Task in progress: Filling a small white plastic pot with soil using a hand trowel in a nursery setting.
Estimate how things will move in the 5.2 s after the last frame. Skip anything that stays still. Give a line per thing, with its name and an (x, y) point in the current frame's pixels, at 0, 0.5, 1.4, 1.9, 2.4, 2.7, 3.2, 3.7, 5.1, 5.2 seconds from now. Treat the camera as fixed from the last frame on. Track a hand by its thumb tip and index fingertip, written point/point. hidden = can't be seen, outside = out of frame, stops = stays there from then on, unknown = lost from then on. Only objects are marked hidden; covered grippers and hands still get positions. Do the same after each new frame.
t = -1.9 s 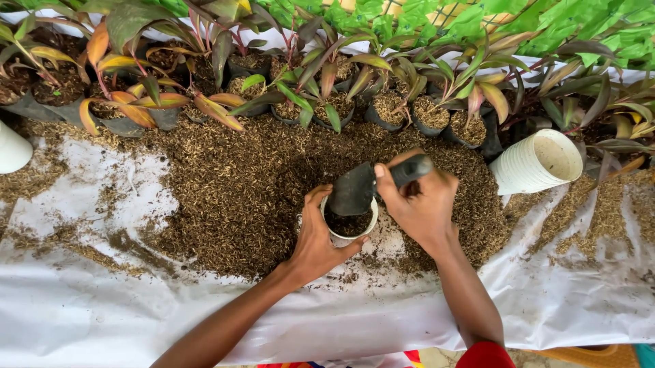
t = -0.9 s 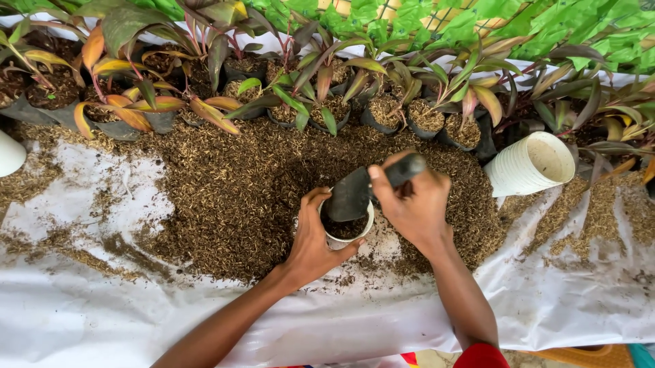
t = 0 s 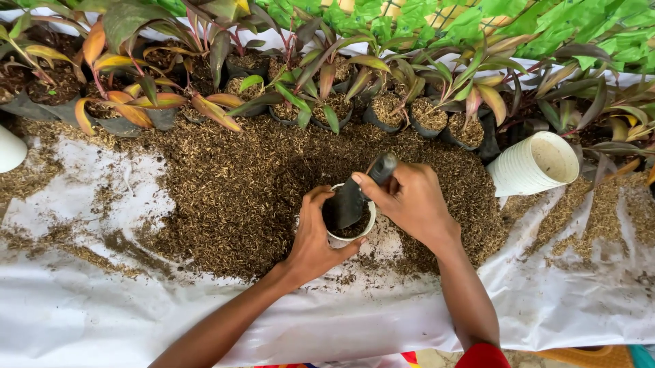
black hand trowel: (361, 189) (366, 186) (361, 188) (360, 189) (359, 188) (370, 179) (363, 186) (365, 184) (367, 184) (370, 187)
left hand: (361, 239)/(335, 195) (360, 239)/(336, 194) (361, 240)/(336, 196) (360, 240)/(334, 194) (359, 242)/(323, 189) (353, 235)/(319, 184) (357, 237)/(324, 187) (357, 238)/(328, 189) stops
right hand: (361, 183)/(373, 187) (362, 177)/(378, 190) (360, 176)/(369, 187) (359, 175)/(368, 183) (359, 178)/(370, 186) (380, 163)/(384, 171) (360, 177)/(369, 181) (366, 175)/(374, 185) (364, 173)/(374, 184) (371, 172)/(380, 181)

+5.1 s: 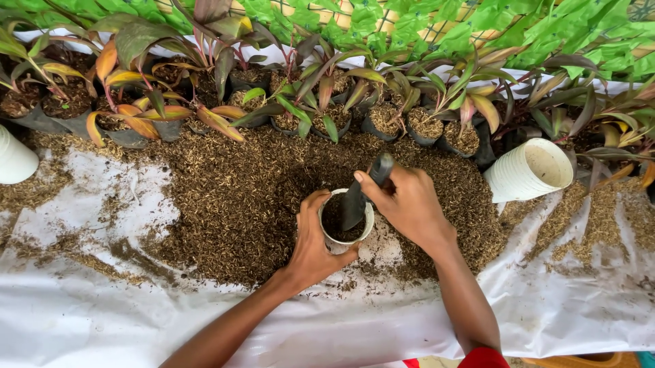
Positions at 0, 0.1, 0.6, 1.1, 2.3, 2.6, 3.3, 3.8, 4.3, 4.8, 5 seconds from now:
right hand: (362, 179)/(371, 189) (368, 178)/(377, 187) (370, 177)/(377, 187) (378, 168)/(386, 177) (357, 189)/(375, 196) (361, 179)/(374, 190) (358, 186)/(374, 196) (360, 189)/(376, 196) (368, 190)/(381, 191) (364, 202)/(373, 203) (368, 198)/(381, 200)

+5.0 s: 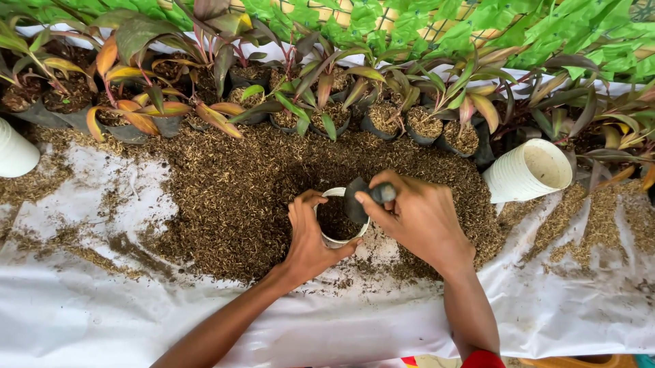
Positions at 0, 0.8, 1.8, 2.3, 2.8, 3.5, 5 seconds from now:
black hand trowel: (366, 198) (365, 193) (354, 197) (360, 194) (368, 186) (359, 194) (379, 185)
right hand: (363, 196)/(376, 198) (362, 183)/(378, 189) (347, 199)/(360, 181) (356, 193)/(368, 180) (361, 181)/(376, 168) (353, 194)/(363, 179) (375, 182)/(381, 166)

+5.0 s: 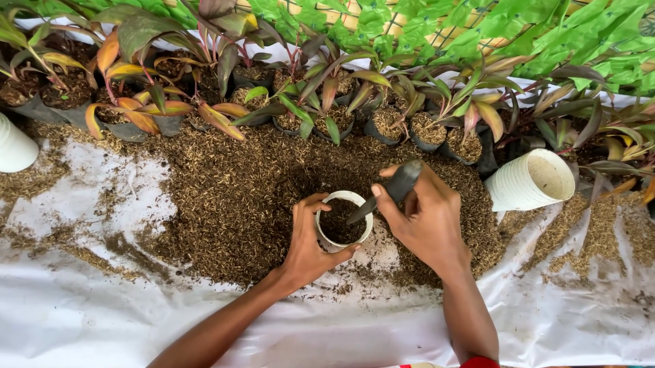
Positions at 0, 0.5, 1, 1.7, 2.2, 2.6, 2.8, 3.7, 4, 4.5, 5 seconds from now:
black hand trowel: (384, 194) (379, 201) (373, 199) (380, 199) (376, 200) (381, 201) (375, 204) (375, 205) (374, 205) (377, 199) (378, 197)
right hand: (380, 191)/(386, 175) (371, 194)/(377, 179) (367, 194)/(372, 181) (377, 190)/(381, 175) (370, 196)/(374, 178) (377, 197)/(380, 187) (374, 204)/(376, 193) (377, 204)/(379, 196) (375, 205)/(376, 189) (375, 198)/(377, 179) (374, 195)/(379, 181)

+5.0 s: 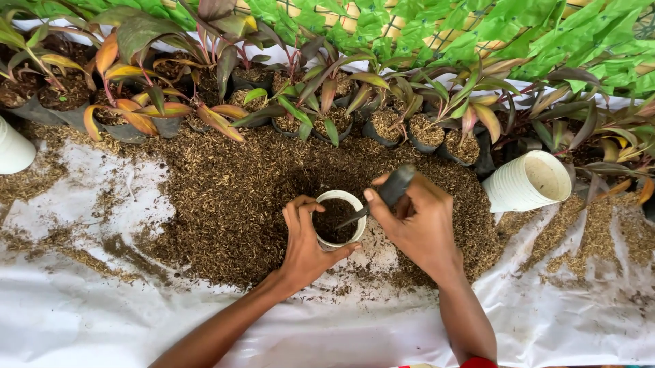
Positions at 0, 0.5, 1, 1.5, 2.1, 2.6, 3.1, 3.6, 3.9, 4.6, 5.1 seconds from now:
black hand trowel: (378, 198) (366, 206) (371, 203) (373, 202) (368, 201) (366, 208) (375, 203) (375, 200) (370, 202) (357, 203) (365, 197)
right hand: (373, 196)/(379, 182) (356, 207)/(363, 195) (364, 202)/(369, 190) (365, 197)/(370, 185) (359, 198)/(366, 187) (355, 210)/(361, 196) (366, 197)/(371, 184) (368, 195)/(372, 184) (360, 199)/(363, 187) (354, 203)/(352, 189) (363, 194)/(363, 175)

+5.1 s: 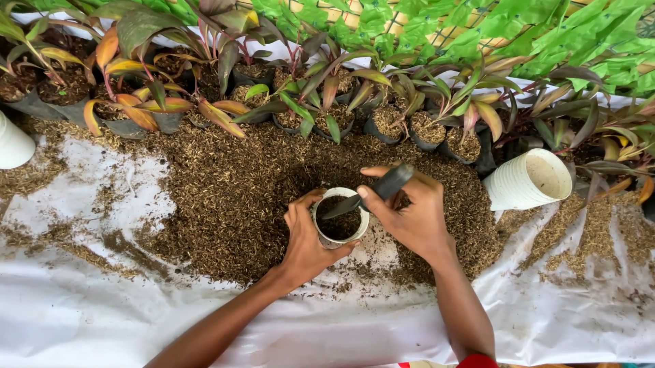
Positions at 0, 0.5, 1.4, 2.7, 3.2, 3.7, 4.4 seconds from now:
black hand trowel: (366, 194) (362, 196) (353, 197) (361, 199) stops
right hand: (365, 190)/(365, 172) (360, 195)/(358, 175) (349, 194)/(353, 183) (353, 200)/(360, 186) (360, 190)/(367, 177) (351, 194)/(358, 181) (359, 192)/(363, 177)

